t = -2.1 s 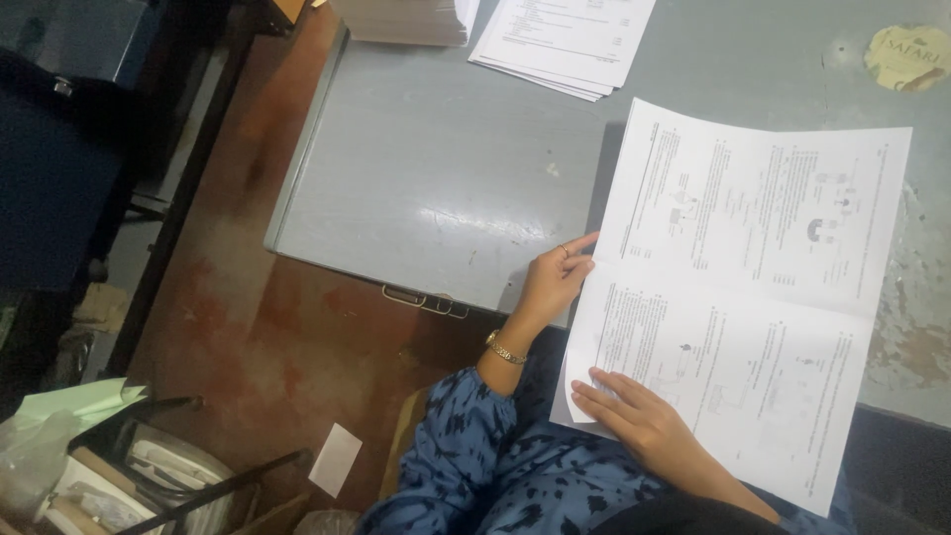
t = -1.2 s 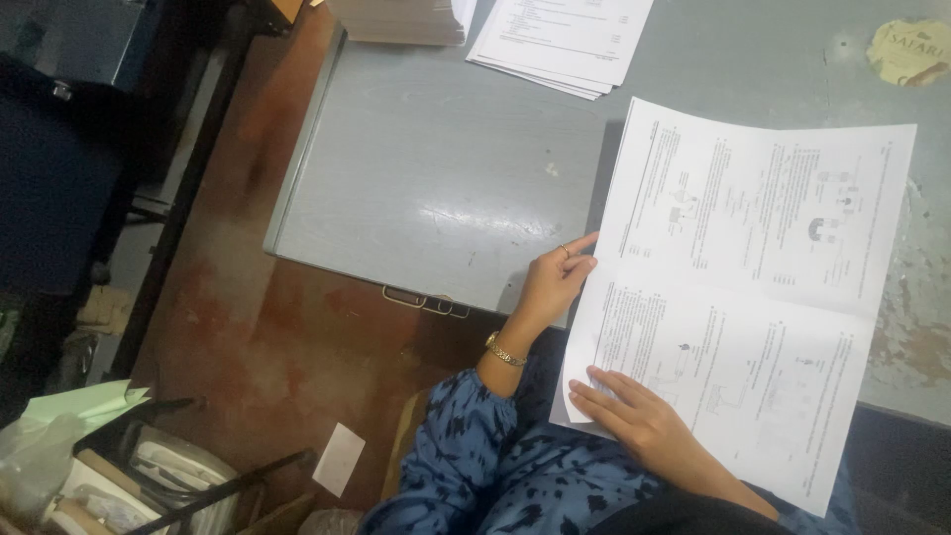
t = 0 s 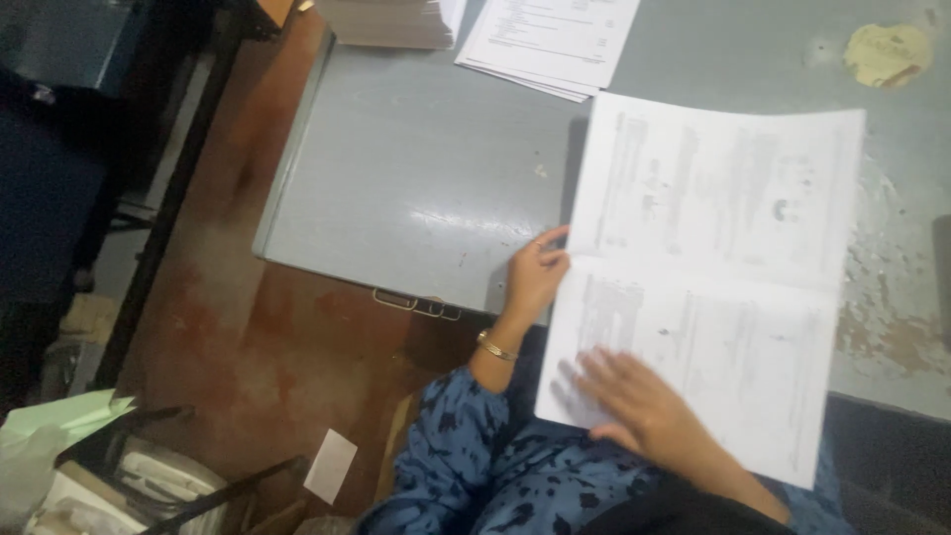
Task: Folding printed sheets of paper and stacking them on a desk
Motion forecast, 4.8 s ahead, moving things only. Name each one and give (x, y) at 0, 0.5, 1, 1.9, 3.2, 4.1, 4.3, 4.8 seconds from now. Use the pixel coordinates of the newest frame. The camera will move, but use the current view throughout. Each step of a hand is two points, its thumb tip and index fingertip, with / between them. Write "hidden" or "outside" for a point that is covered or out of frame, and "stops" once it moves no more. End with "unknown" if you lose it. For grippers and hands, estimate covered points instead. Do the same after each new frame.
large creased printed sheets: (703, 276) (678, 255) (674, 258) (677, 261) (684, 258) stops
left hand: (563, 261)/(568, 229) (552, 253)/(543, 213) (557, 252)/(546, 214) (544, 252)/(540, 216) (551, 246)/(555, 229) (563, 245)/(553, 235) stops
right hand: (592, 426)/(580, 372) (622, 309)/(637, 264) (729, 306)/(766, 273) (783, 310)/(777, 280) (760, 305)/(771, 273) stops

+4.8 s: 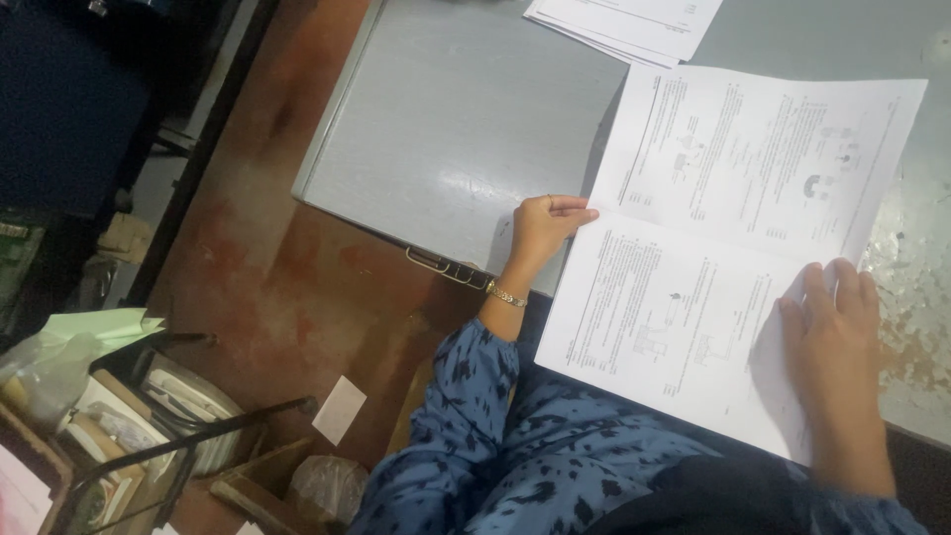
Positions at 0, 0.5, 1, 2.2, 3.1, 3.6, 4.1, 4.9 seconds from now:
large creased printed sheets: (725, 241) (724, 242) (725, 240) (722, 188) (734, 181) (733, 191) (740, 188) (741, 187)
left hand: (596, 215)/(587, 207) (595, 213)/(587, 206) (595, 212)/(588, 204) (605, 143)/(595, 132) (610, 163)/(600, 153) stops
right hand: (792, 303)/(812, 269) (789, 304)/(809, 270) (790, 304)/(810, 270) (783, 250)/(812, 221) (662, 217)/(659, 178) (809, 247)/(830, 212) (824, 236)/(836, 212) (824, 234)/(836, 211)

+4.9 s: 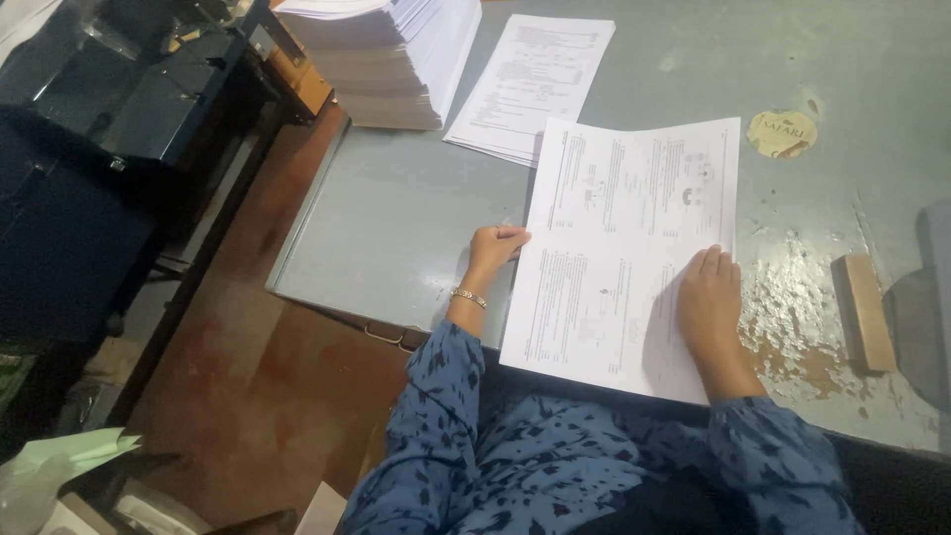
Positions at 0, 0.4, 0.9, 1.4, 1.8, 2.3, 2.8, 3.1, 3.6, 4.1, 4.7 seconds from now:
large creased printed sheets: (630, 244) (629, 241) (620, 237) (616, 234) (611, 236) stops
left hand: (529, 237)/(525, 231) (525, 230)/(525, 226) (512, 223)/(515, 225) (514, 224)/(516, 225) (508, 224)/(512, 221) (512, 223)/(510, 219) stops
right hand: (698, 273)/(703, 254) (693, 270)/(699, 252) (678, 268)/(686, 249) (653, 268)/(653, 244) (635, 265)/(632, 241) (635, 267)/(633, 242) (637, 267)/(633, 242) (637, 269)/(632, 242) (639, 275)/(631, 242) stops

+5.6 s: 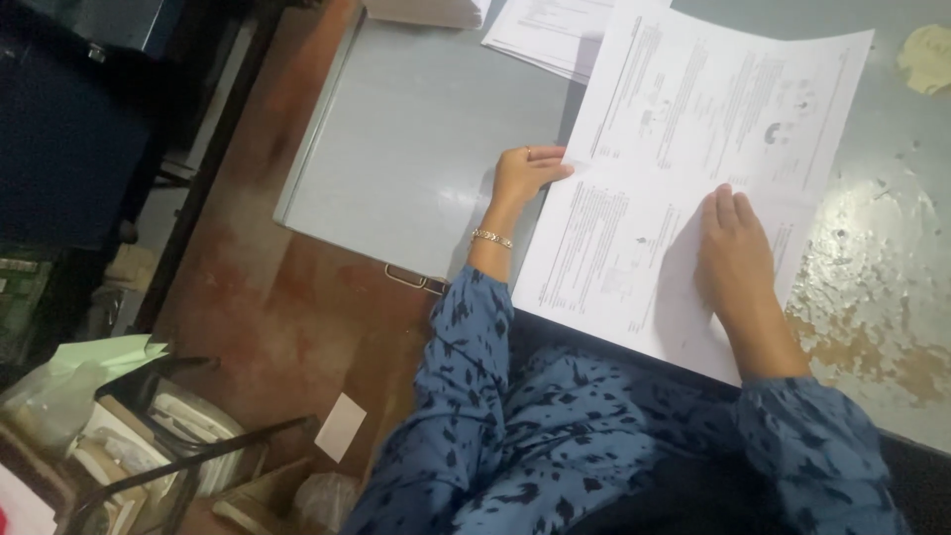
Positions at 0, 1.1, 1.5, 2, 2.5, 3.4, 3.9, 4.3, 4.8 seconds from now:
large creased printed sheets: (691, 186) (677, 195) (676, 193) (677, 190) (674, 188) (674, 186) (672, 192) (673, 186) (675, 178)
left hand: (571, 174)/(562, 152) (667, 199)/(680, 193) (730, 215)/(699, 193) (798, 224)/(716, 197) (790, 229)/(709, 204) (775, 229)/(711, 209) (776, 230)/(706, 210) (777, 233)/(705, 210) (778, 219)/(704, 193)
right hand: (718, 245)/(715, 200) (701, 234)/(705, 201) (741, 244)/(753, 212) (756, 280)/(766, 258) (795, 224)/(810, 216) (799, 223)/(806, 218) (786, 257)/(800, 254) (756, 331)/(769, 325) (762, 285)/(778, 282)

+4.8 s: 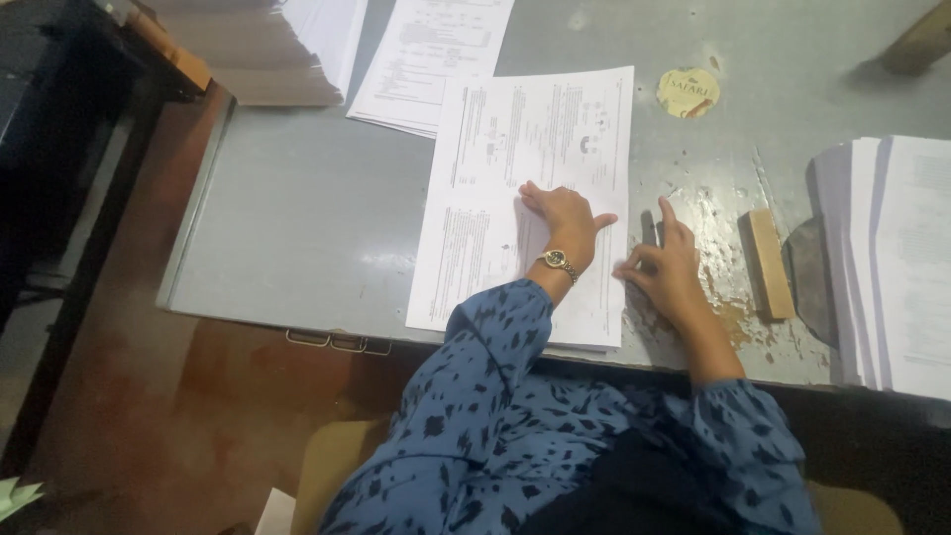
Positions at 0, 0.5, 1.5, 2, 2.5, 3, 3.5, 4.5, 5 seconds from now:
large creased printed sheets: (526, 202) (525, 200) (540, 203) (537, 203) (536, 202) (516, 205) (515, 205) (505, 223) (492, 236)
left hand: (609, 221)/(551, 211) (610, 220)/(549, 210) (617, 212)/(562, 215) (613, 214)/(564, 217) (614, 210)/(558, 210) (582, 236)/(533, 219) (579, 235)/(533, 219) (572, 259)/(523, 227) (536, 302)/(493, 236)
right hand: (613, 277)/(624, 272) (617, 296)/(624, 288) (571, 363)/(581, 352) (573, 358)/(570, 359) (579, 389)/(609, 363) (592, 281)/(596, 280) (586, 330)/(592, 332) (579, 355)/(576, 342) (556, 338)/(546, 308)

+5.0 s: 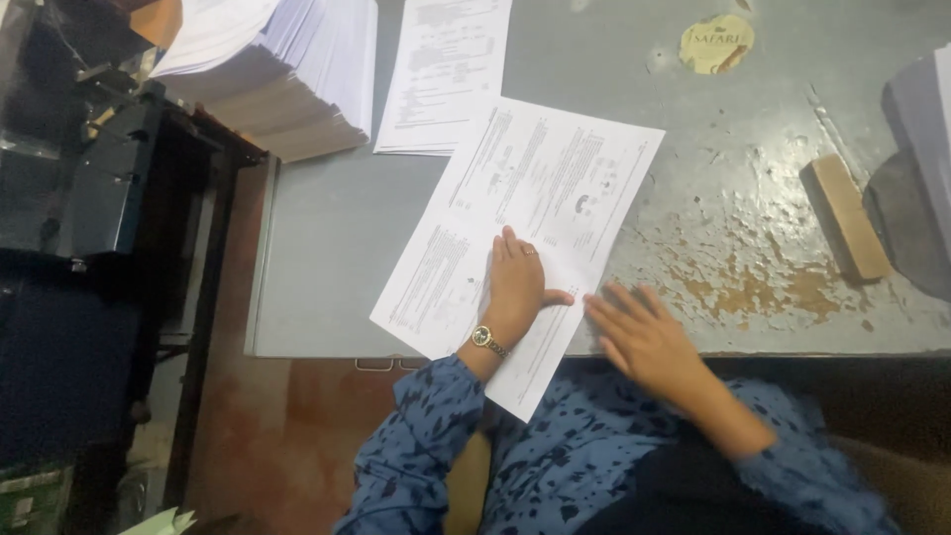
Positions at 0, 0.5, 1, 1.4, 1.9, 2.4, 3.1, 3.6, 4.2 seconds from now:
large creased printed sheets: (520, 245) (522, 248) (517, 249) (523, 244) (510, 221) (505, 229) (513, 226) (500, 226) (497, 230)
left hand: (575, 304)/(521, 245) (575, 303)/(559, 237) (574, 302)/(570, 244) (575, 302)/(572, 247) (563, 286)/(540, 252) (560, 293)/(538, 249) (550, 299)/(538, 250) (545, 287)/(529, 243) (570, 286)/(542, 238)
right hand: (599, 340)/(583, 311) (606, 316)/(591, 288) (614, 289)/(595, 268) (626, 256)/(614, 232) (567, 363)/(548, 337) (657, 263)/(643, 243) (612, 287)/(623, 295) (701, 269)/(673, 268) (591, 325)/(576, 284)

